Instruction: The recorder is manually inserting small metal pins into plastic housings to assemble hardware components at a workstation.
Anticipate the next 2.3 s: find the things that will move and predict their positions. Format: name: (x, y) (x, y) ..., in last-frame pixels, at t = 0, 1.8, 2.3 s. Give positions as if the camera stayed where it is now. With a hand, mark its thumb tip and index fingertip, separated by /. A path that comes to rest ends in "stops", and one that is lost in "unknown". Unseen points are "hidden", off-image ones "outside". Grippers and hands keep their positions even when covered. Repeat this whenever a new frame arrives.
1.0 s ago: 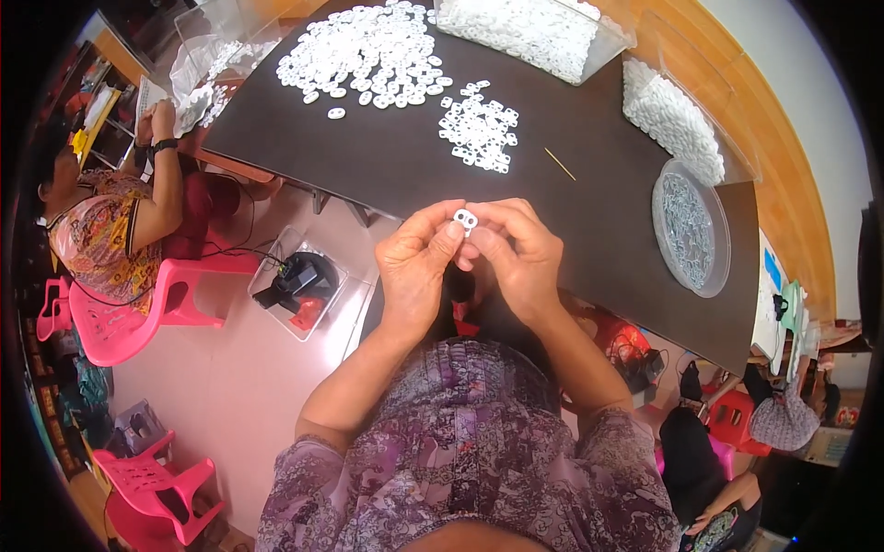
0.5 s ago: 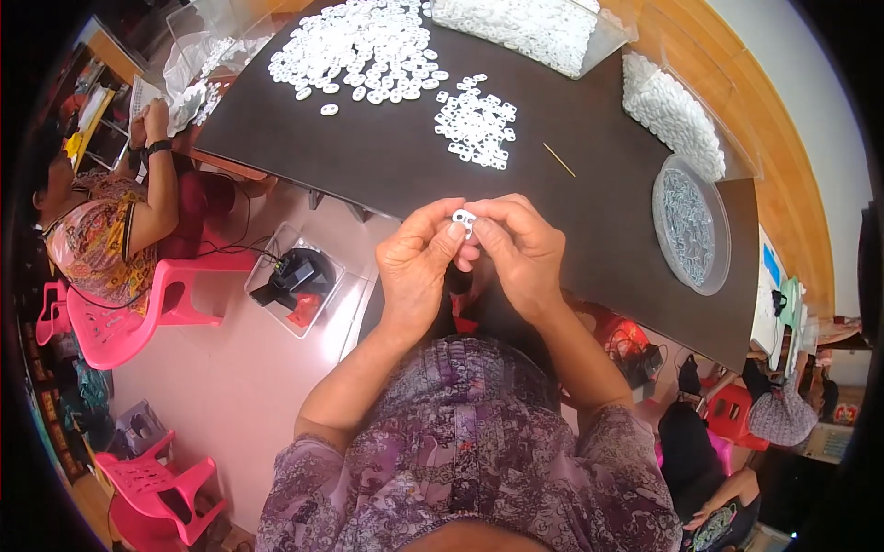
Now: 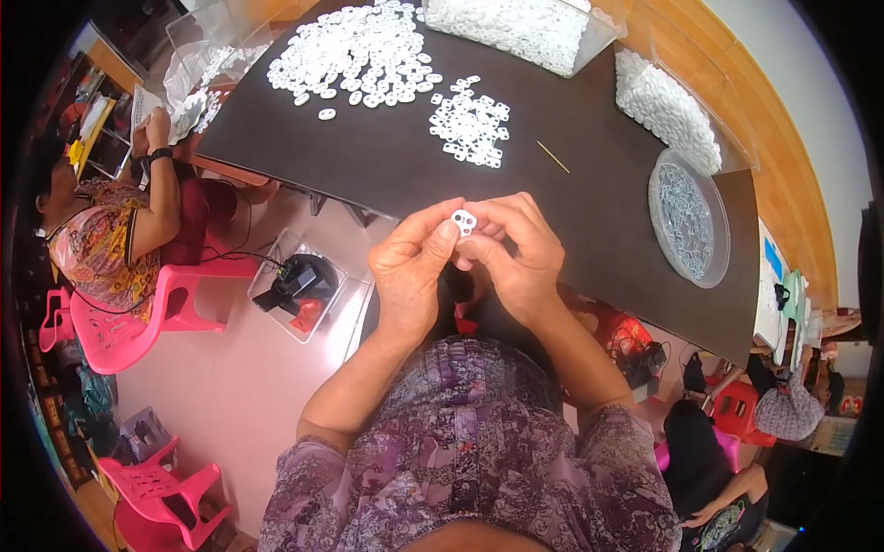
left hand: (453, 226)/(458, 203) (434, 227)/(439, 210) (434, 231)/(442, 217)
right hand: (462, 240)/(472, 207) (437, 238)/(457, 211) (437, 235)/(454, 215)

